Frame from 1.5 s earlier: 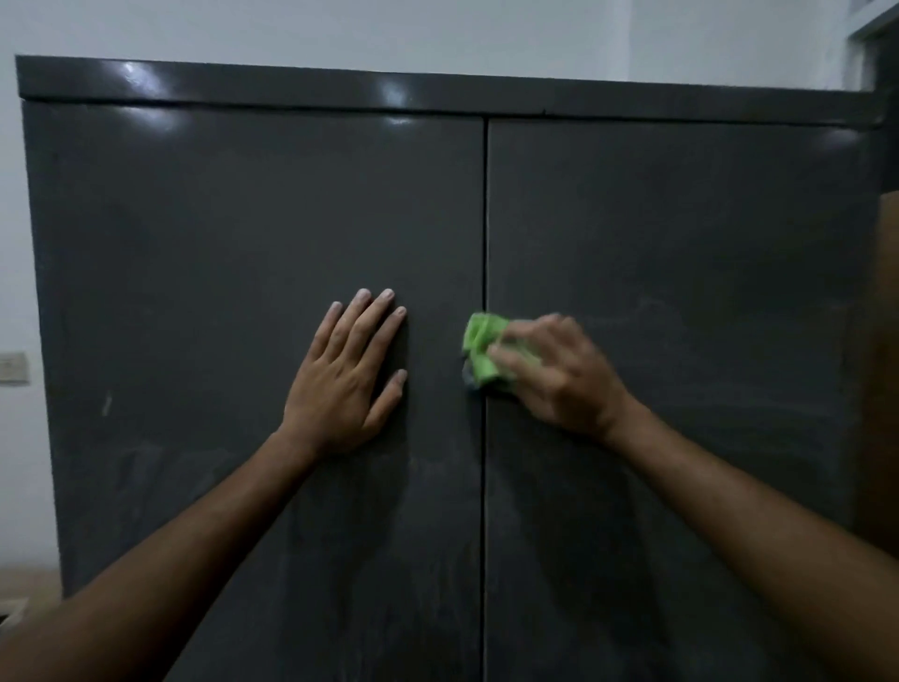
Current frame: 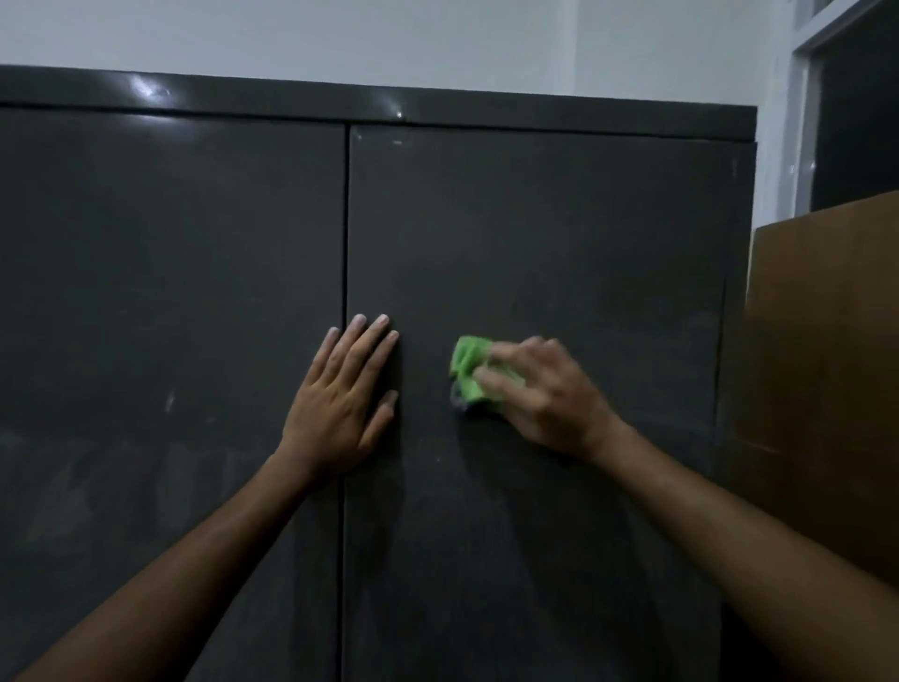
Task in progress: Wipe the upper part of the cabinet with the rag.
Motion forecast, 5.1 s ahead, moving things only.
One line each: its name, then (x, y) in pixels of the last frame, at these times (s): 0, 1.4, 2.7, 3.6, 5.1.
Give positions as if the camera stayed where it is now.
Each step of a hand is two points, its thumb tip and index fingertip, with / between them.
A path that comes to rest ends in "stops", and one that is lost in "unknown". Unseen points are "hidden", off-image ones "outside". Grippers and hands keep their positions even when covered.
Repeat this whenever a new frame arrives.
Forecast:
green and gray rag: (478, 373) (489, 287) (650, 335) (400, 284) (372, 423)
left hand: (392, 389)/(386, 328) (391, 387)/(381, 326) (390, 388)/(378, 325) (224, 401)/(210, 348) (206, 491)/(209, 488)
right hand: (500, 387)/(484, 366) (496, 324)/(491, 292) (648, 365)/(656, 338) (406, 312)/(407, 282) (383, 431)/(378, 406)

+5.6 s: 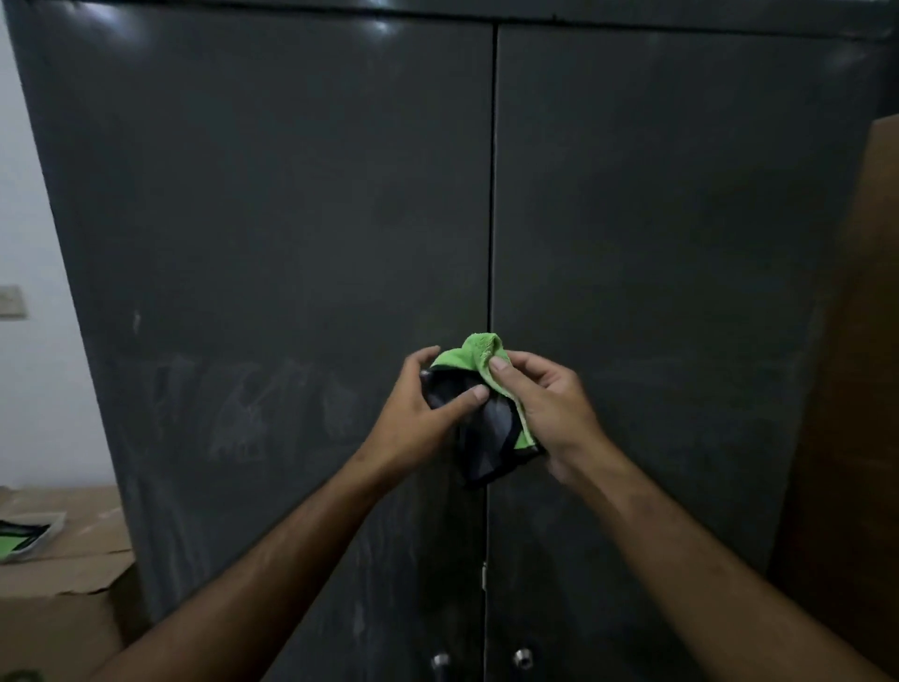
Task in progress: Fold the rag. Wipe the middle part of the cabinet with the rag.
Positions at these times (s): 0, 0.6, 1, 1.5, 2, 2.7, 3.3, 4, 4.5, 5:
green and gray rag: (485, 404) (486, 437) (493, 435) (488, 470) (486, 410) (572, 348) (674, 217) (598, 302) (754, 279) (776, 225)
left hand: (481, 395)/(451, 354) (456, 386)/(476, 412) (445, 421)/(469, 401) (474, 427)/(488, 394) (457, 401)/(454, 377) (527, 425)/(526, 386) (537, 429)/(541, 384) stops
right hand: (491, 366)/(480, 361) (508, 371)/(486, 375) (514, 392)/(494, 401) (526, 417)/(491, 438) (504, 402)/(503, 368) (587, 327)/(583, 303) (671, 219)/(699, 191) (614, 326)/(599, 297) (760, 302)/(764, 260) (769, 243)/(795, 204)

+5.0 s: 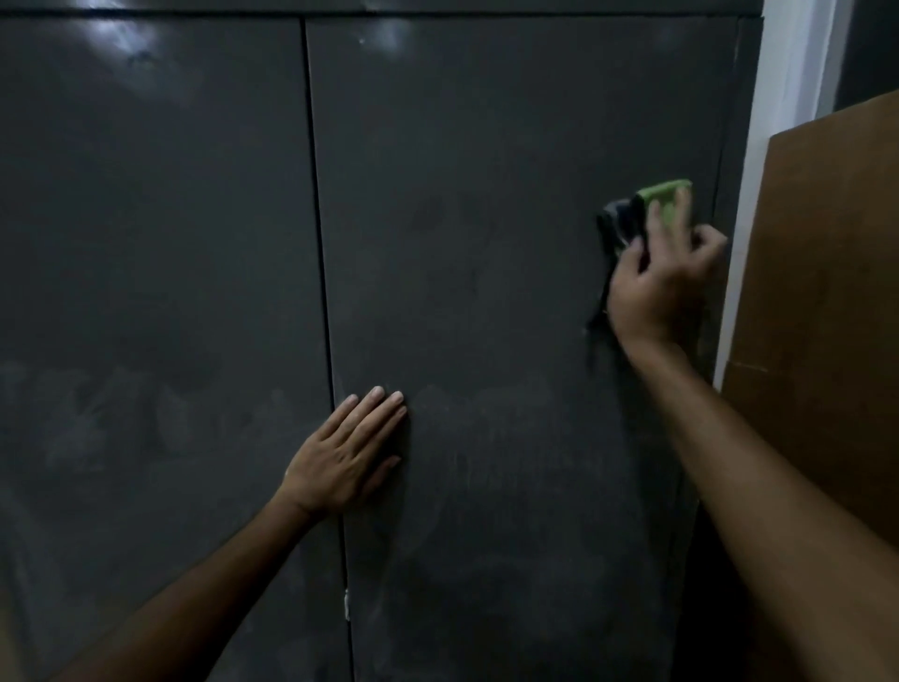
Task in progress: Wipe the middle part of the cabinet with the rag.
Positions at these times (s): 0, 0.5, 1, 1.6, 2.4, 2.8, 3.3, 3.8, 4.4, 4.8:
green and gray rag: (643, 225) (401, 229) (296, 346) (305, 198) (464, 325) (460, 388) (599, 429) (692, 345) (609, 470) (554, 478)
right hand: (637, 245)/(661, 200) (413, 266)/(399, 218) (329, 361)/(297, 348) (321, 236)/(304, 203) (475, 356)/(456, 325) (479, 406)/(456, 394) (626, 447)/(605, 432) (706, 381)/(697, 343) (626, 505)/(606, 480) (572, 505)/(550, 490)

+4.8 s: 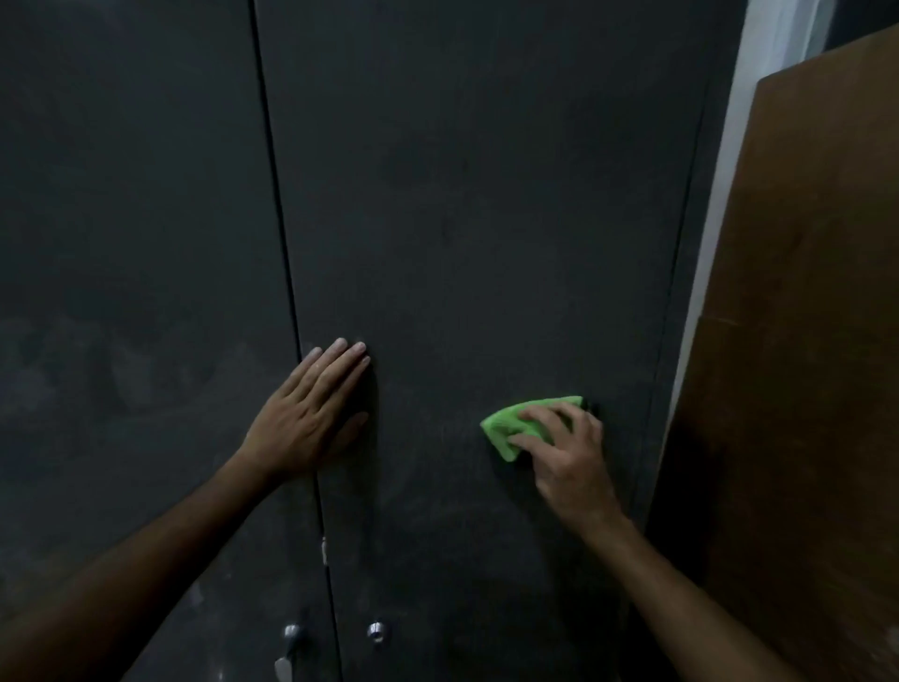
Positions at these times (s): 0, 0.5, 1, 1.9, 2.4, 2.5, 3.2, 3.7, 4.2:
green and gray rag: (525, 426) (452, 407) (399, 359) (257, 262) (258, 257) (211, 179) (162, 293) (258, 338) (156, 431)
left hand: (363, 406)/(356, 349) (234, 430)/(225, 365) (176, 421)/(166, 356) (173, 421)/(163, 357) (174, 421)/(164, 357) (175, 423)/(167, 359) (173, 422)/(164, 360) (41, 404)/outside (9, 398)/outside
right hand: (543, 452)/(521, 438) (470, 428)/(450, 415) (409, 391)/(396, 363) (280, 300)/(260, 263) (280, 290)/(268, 245) (243, 215)/(225, 161) (190, 308)/(165, 277) (270, 381)/(265, 333) (191, 450)/(156, 415)

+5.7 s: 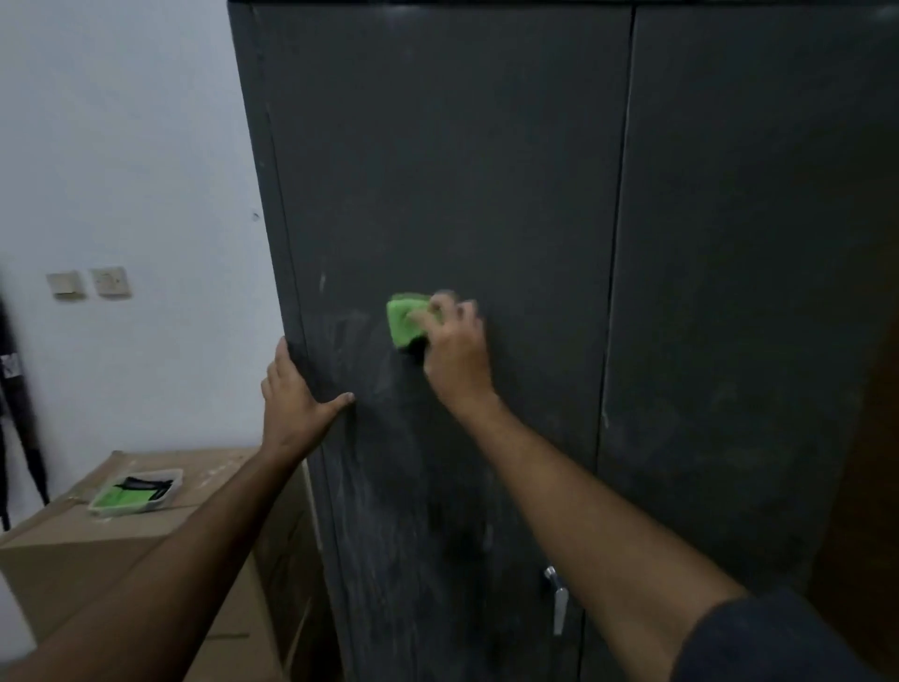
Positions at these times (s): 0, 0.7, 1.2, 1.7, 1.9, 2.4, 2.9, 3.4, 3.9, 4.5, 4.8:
green and gray rag: (412, 323) (374, 287) (331, 287) (296, 382) (302, 306) (339, 270) (336, 324) (371, 270) (373, 361) (315, 482) (301, 434)
left hand: (356, 394)/(288, 339) (307, 388)/(297, 334) (268, 371)/(295, 341) (247, 361)/(293, 353) (249, 365)/(294, 353) (314, 389)/(295, 345) (318, 389)/(295, 331) (319, 389)/(296, 332) (290, 359)/(301, 333) (269, 392)/(303, 371) (268, 397)/(302, 378)
right hand: (437, 341)/(420, 321) (403, 312)/(385, 286) (365, 312)/(342, 279) (325, 385)/(292, 364) (336, 321)/(305, 293) (369, 293)/(346, 260) (373, 321)/(336, 303) (403, 291)/(377, 256) (399, 388)/(388, 343) (344, 486)/(314, 464) (329, 440)/(309, 416)

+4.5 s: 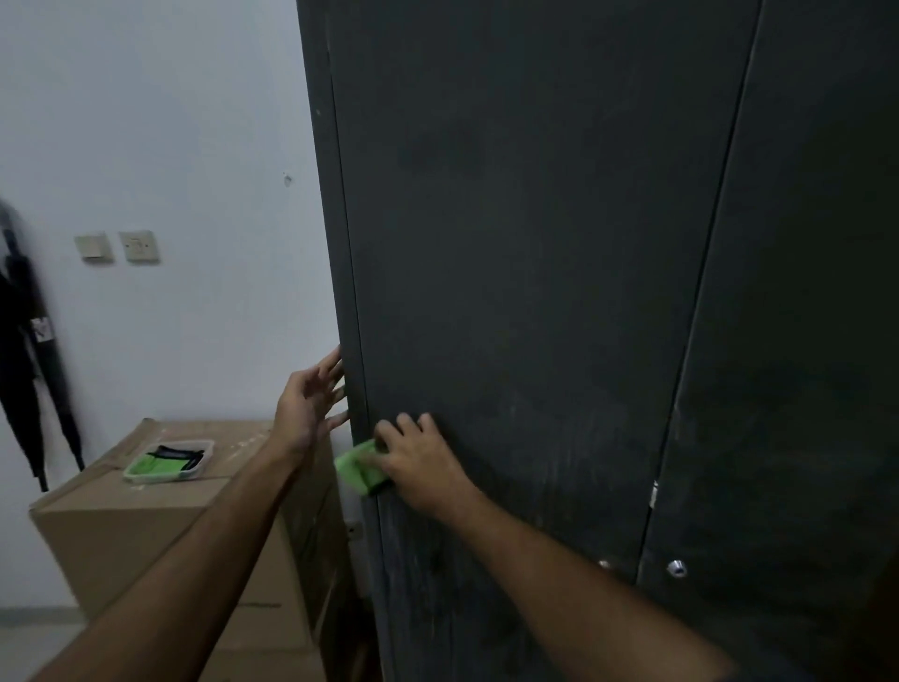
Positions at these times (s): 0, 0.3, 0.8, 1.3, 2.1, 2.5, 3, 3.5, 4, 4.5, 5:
green and gray rag: (364, 468) (351, 418) (438, 462) (535, 432) (582, 443) (605, 427) (666, 388) (664, 357) (664, 355) (660, 416) (707, 441)
left hand: (317, 372)/(350, 350) (316, 377)/(349, 357) (364, 403)/(355, 359) (387, 422)/(348, 362) (437, 429)/(345, 369) (445, 419)/(343, 374) (445, 421)/(343, 377) (444, 420)/(343, 375) (446, 421)/(343, 379) (445, 421)/(344, 376) (459, 420)/(363, 367)
right hand: (394, 474)/(362, 450) (380, 426)/(358, 399) (469, 473)/(441, 451) (560, 456)/(546, 420) (603, 474)/(589, 434) (622, 456)/(614, 418) (679, 420)/(673, 379) (682, 390)/(671, 349) (685, 391)/(676, 353) (687, 443)/(670, 405) (736, 469)/(715, 434)

